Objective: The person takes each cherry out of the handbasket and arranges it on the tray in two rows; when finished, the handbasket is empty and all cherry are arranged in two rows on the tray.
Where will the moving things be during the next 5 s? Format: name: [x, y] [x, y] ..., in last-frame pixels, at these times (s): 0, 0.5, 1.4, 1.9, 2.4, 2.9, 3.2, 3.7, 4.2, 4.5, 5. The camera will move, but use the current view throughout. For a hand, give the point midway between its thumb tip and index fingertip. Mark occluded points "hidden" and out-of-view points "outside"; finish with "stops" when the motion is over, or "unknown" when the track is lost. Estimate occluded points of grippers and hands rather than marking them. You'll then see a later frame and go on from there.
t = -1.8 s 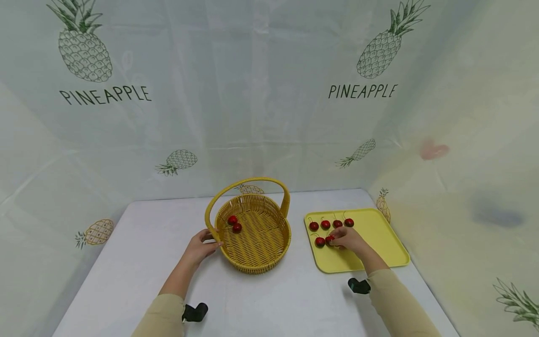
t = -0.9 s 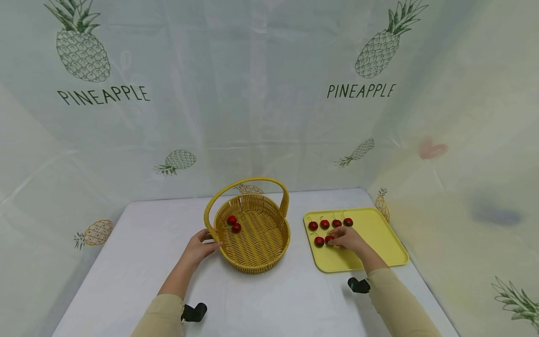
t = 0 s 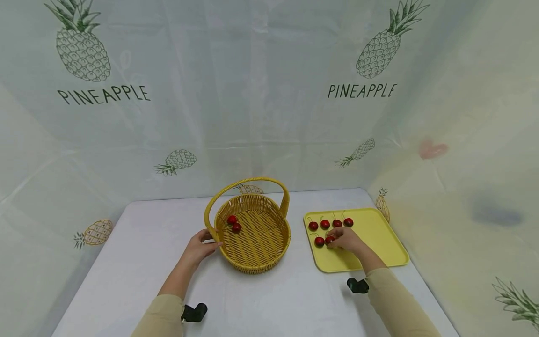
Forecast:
right hand: [330, 244] [333, 237] [294, 235] [268, 235] [253, 234] [243, 231] [238, 230] [234, 231] stops

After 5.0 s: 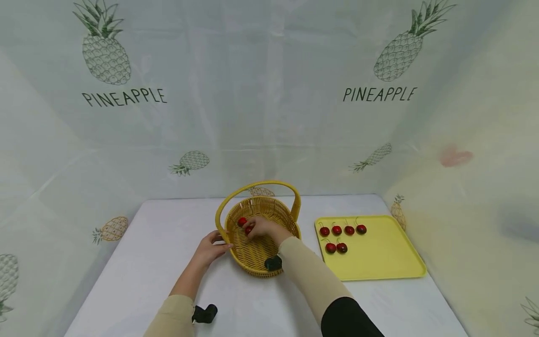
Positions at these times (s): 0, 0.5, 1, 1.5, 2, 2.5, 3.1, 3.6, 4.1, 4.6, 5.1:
dark red cherry: [249, 229] [257, 230] [266, 232] [277, 236] [288, 240] [302, 241] [323, 238] [339, 241] [349, 244] [354, 245] [356, 247]
right hand: [244, 237] [252, 238] [262, 239] [273, 244] [284, 249] [299, 248] [320, 245] [337, 244] [349, 246] [356, 246] [358, 249]

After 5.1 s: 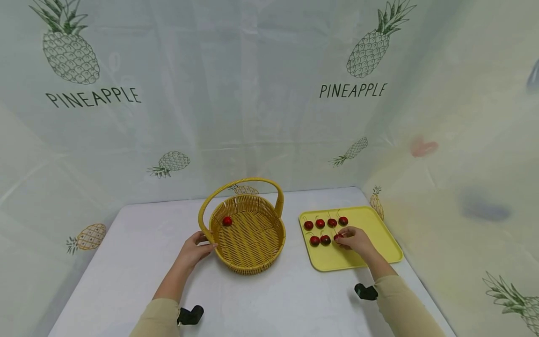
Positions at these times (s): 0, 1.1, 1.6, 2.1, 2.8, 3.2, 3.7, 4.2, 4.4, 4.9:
right hand: [340, 240] [339, 240] [339, 240] [341, 238] [318, 231] [296, 233] [274, 234] [257, 232] [250, 231] [237, 228]

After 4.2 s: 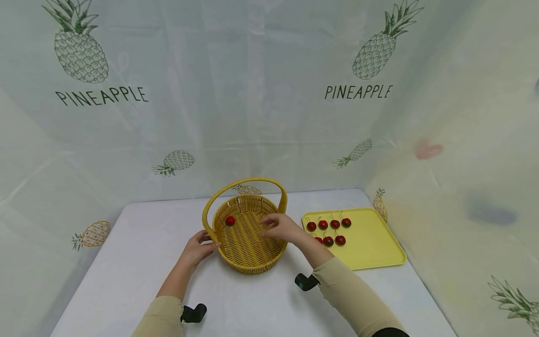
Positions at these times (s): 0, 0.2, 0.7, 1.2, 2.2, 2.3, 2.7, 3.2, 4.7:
bright red cherry: [230, 221] [230, 221] [230, 221] [230, 221] [230, 220] [230, 220] [230, 221] [231, 222] [246, 224]
right hand: [260, 232] [254, 231] [241, 227] [237, 224] [229, 225] [229, 225] [228, 226] [228, 228] [243, 229]

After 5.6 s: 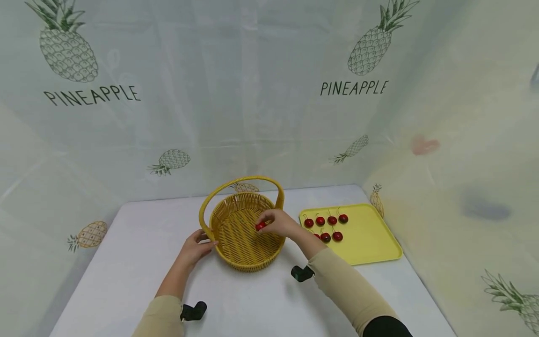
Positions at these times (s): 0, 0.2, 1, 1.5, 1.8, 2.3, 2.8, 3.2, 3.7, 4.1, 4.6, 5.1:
bright red cherry: [260, 226] [266, 224] [294, 223] [313, 224] [324, 224] [337, 224] [347, 227] [351, 229] stops
right hand: [258, 231] [263, 228] [292, 227] [314, 228] [324, 227] [336, 228] [348, 232] [352, 234] stops

